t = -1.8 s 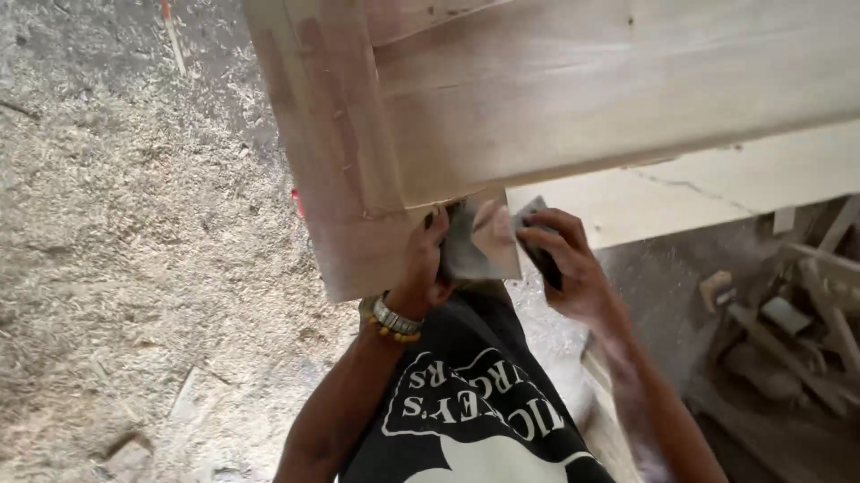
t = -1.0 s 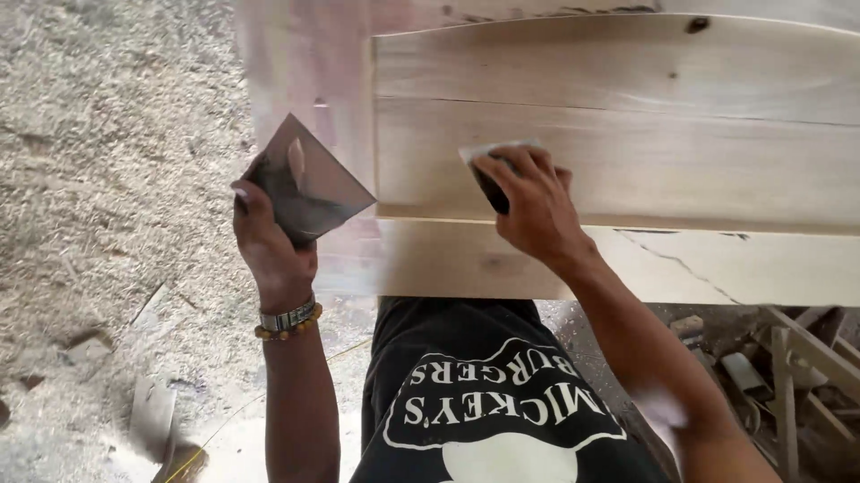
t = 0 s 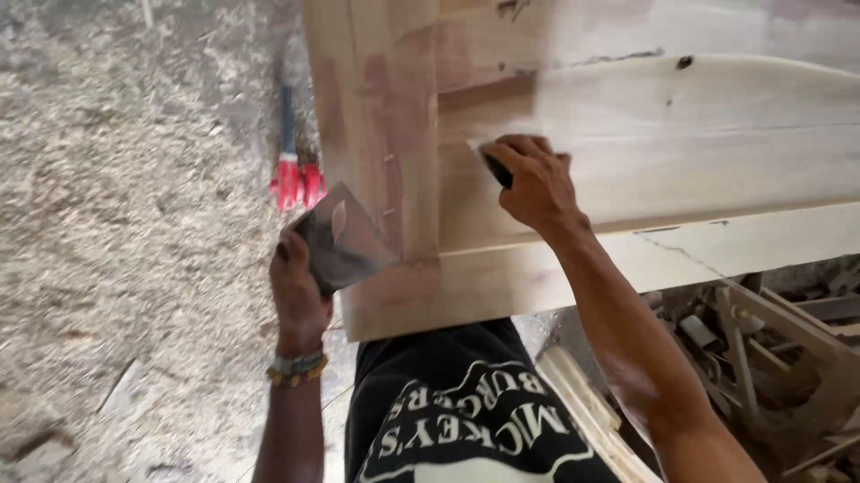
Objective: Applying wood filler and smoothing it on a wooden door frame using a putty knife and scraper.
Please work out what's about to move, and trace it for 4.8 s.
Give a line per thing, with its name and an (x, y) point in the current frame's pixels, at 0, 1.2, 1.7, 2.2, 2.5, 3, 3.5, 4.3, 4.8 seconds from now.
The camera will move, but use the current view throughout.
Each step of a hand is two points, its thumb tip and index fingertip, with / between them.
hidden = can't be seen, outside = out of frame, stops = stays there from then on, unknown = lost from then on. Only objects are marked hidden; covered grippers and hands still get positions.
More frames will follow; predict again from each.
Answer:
wide metal scraper with black grip: (341, 241) (378, 197) (366, 209) (379, 219) (400, 221) (535, 225) (614, 199) (540, 199) (573, 189)
small putty knife with black grip: (501, 160) (503, 143) (572, 111) (542, 179) (508, 130) (581, 243) (636, 219) (677, 157) (734, 151)
left hand: (290, 221)/(312, 203) (368, 208)/(333, 168) (320, 184)/(347, 203) (334, 191)/(363, 187) (355, 199)/(381, 195) (493, 191)/(521, 191) (609, 186)/(610, 173) (518, 190)/(511, 189) (556, 172)/(551, 184)
right hand: (513, 186)/(485, 153) (508, 159)/(496, 131) (559, 124)/(538, 97) (550, 192)/(526, 168) (528, 157)/(500, 124) (585, 261)/(567, 240) (640, 246)/(628, 221) (664, 181)/(652, 158) (716, 172)/(711, 148)

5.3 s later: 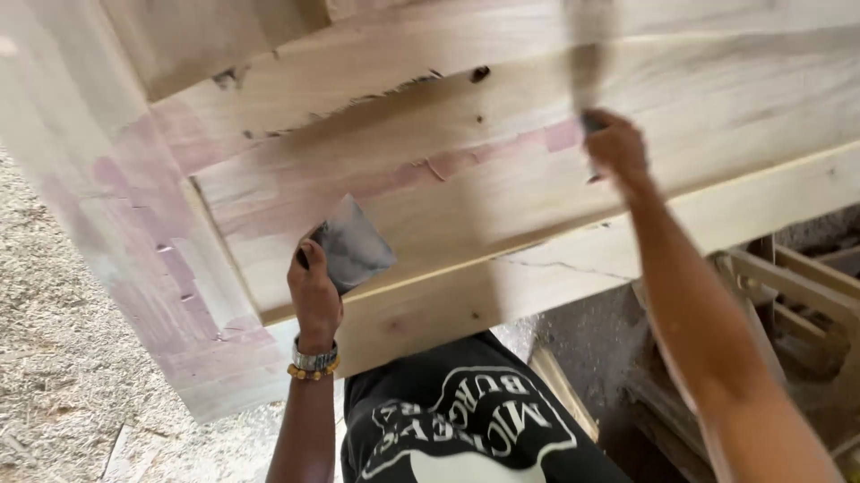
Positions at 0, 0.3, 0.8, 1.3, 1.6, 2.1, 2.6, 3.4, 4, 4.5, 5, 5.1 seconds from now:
wide metal scraper with black grip: (349, 247) (316, 248) (301, 265) (392, 246) (501, 234) (559, 187) (452, 242) (514, 152) (544, 172) (574, 158) (563, 186) (549, 189)
small putty knife with black grip: (591, 127) (386, 177) (487, 152) (447, 184) (541, 239) (648, 157) (583, 140) (640, 165) (653, 143) (731, 108) (796, 82) (759, 70)
left hand: (307, 237)/(330, 245) (262, 244)/(298, 246) (251, 264)/(282, 256) (343, 236)/(373, 226) (467, 203)/(493, 200) (542, 170)/(535, 166) (393, 241)/(421, 221) (478, 153)/(476, 152) (516, 175)/(511, 171) (556, 148)/(548, 163) (543, 172)/(537, 185) (524, 178)/(522, 189)
right hand: (595, 144)/(583, 117) (394, 195)/(380, 173) (498, 175)/(473, 146) (463, 196)/(437, 178) (550, 273)/(534, 245) (645, 189)/(633, 150) (603, 157)/(568, 138) (633, 188)/(626, 160) (666, 160)/(644, 137) (731, 139)/(716, 104) (804, 95)/(783, 65) (766, 82)/(747, 61)

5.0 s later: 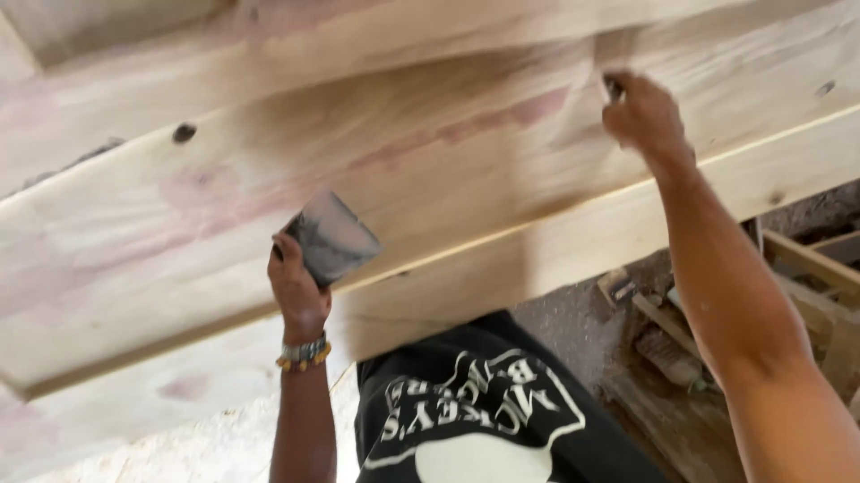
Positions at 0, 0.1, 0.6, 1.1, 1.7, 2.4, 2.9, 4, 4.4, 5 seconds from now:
wide metal scraper with black grip: (332, 239) (322, 242) (240, 277) (304, 293) (360, 263) (484, 154) (460, 189) (436, 184) (446, 182) (456, 177)
small putty knife with black grip: (613, 91) (561, 83) (357, 201) (501, 143) (372, 304) (617, 149) (617, 100) (781, 41) (565, 99) (591, 129)
left hand: (279, 234)/(310, 237) (265, 240)/(299, 241) (180, 295)/(213, 279) (247, 290)/(284, 286) (310, 257)/(343, 233) (445, 168)/(454, 170) (432, 193)/(433, 190) (410, 193)/(408, 188) (416, 196)/(424, 189) (422, 191)/(431, 199)
right hand: (620, 108)/(600, 70) (565, 99)/(553, 71) (379, 220)/(353, 191) (509, 159)/(493, 126) (397, 314)/(343, 309) (614, 183)/(593, 165) (622, 130)/(597, 101) (793, 56)/(769, 23) (592, 114)/(571, 83) (601, 146)/(583, 115)

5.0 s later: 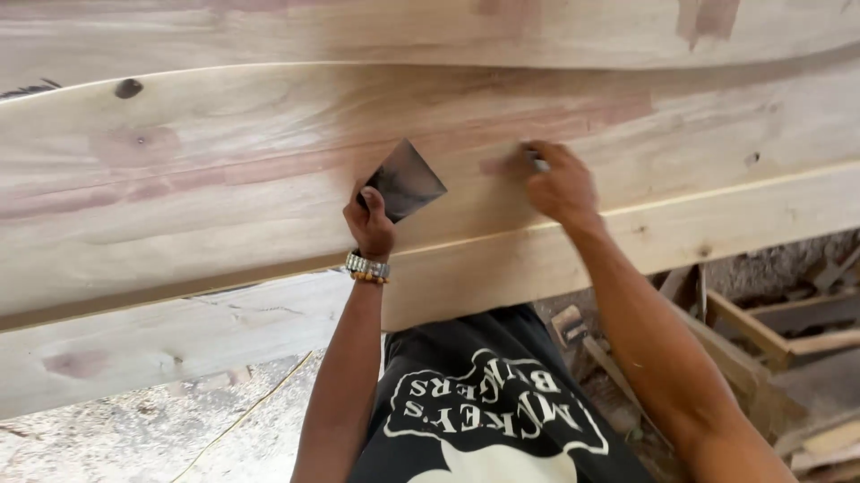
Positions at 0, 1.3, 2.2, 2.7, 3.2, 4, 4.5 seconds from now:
wide metal scraper with black grip: (402, 181) (750, 128) (732, 131) stops
small putty knife with black grip: (535, 157) (808, 151) outside outside outside outside outside
left hand: (365, 188)/(376, 199) (735, 107)/(735, 96) (728, 124)/(710, 117) (732, 118)/(701, 114) stops
right hand: (541, 174)/(529, 143) (798, 175)/(795, 147) outside outside outside outside outside

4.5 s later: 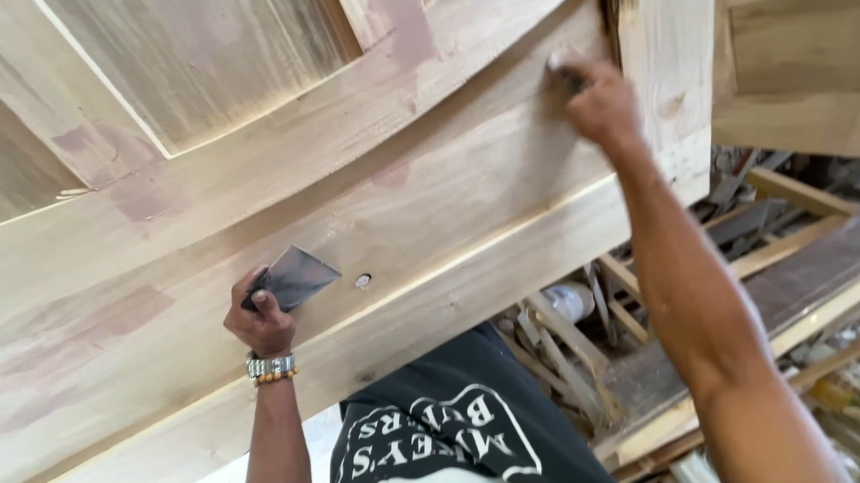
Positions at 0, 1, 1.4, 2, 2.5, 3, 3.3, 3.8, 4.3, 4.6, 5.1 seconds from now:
wide metal scraper with black grip: (293, 279) (292, 277) (290, 274) (293, 275) (345, 305) (270, 328) (154, 386) (175, 406) (203, 396) (272, 397) (351, 387)
small putty knife with black grip: (566, 76) (506, 125) (478, 134) (456, 138) (376, 314) (377, 294) (360, 256) (261, 295) (215, 376) (302, 421) (405, 339)
left hand: (259, 286)/(261, 267) (256, 283)/(259, 266) (256, 282)/(259, 264) (262, 285)/(268, 263) (304, 303)/(329, 281) (240, 333)/(236, 312) (88, 425)/(108, 372) (114, 446)/(146, 396) (150, 415)/(178, 385) (231, 394)/(254, 364) (333, 379)/(335, 356)
right hand: (589, 94)/(563, 63) (523, 154)/(492, 127) (507, 159)/(475, 129) (483, 164)/(455, 129) (398, 339)/(361, 341) (397, 313)/(353, 314) (383, 268)/(341, 248) (297, 310)/(250, 293) (250, 391)/(202, 371) (333, 437)/(281, 444) (442, 359)/(382, 374)

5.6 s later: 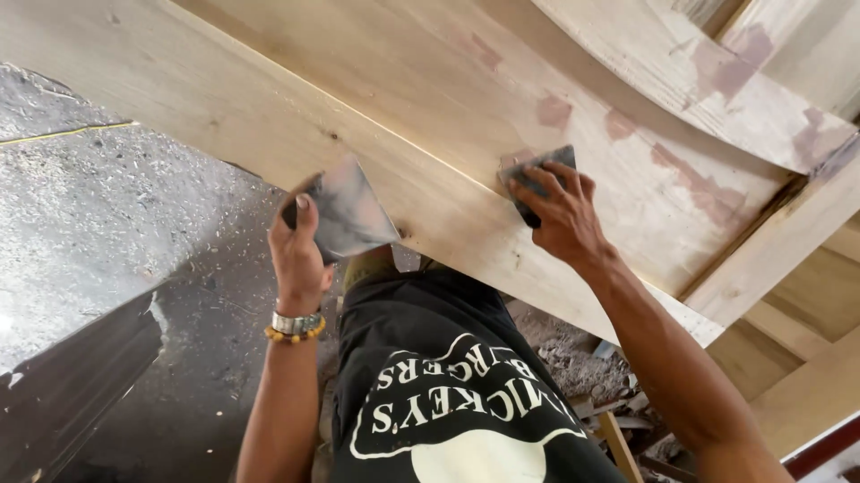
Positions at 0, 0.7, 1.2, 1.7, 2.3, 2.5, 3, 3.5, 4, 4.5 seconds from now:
wide metal scraper with black grip: (344, 212) (397, 232) (446, 248) (419, 252) (125, 175) outside outside hidden outside outside
small putty knife with black grip: (537, 182) (539, 175) (526, 233) (495, 241) (191, 203) outside outside outside outside outside
left hand: (308, 196)/(321, 177) (349, 214)/(369, 198) (404, 230)/(430, 226) (372, 231)/(399, 228) (85, 151)/(103, 121) outside outside unknown
right hand: (541, 221)/(512, 189) (548, 211)/(511, 174) (542, 255)/(502, 219) (523, 274)/(477, 240) (227, 254)/(141, 222) outside outside outside outside outside

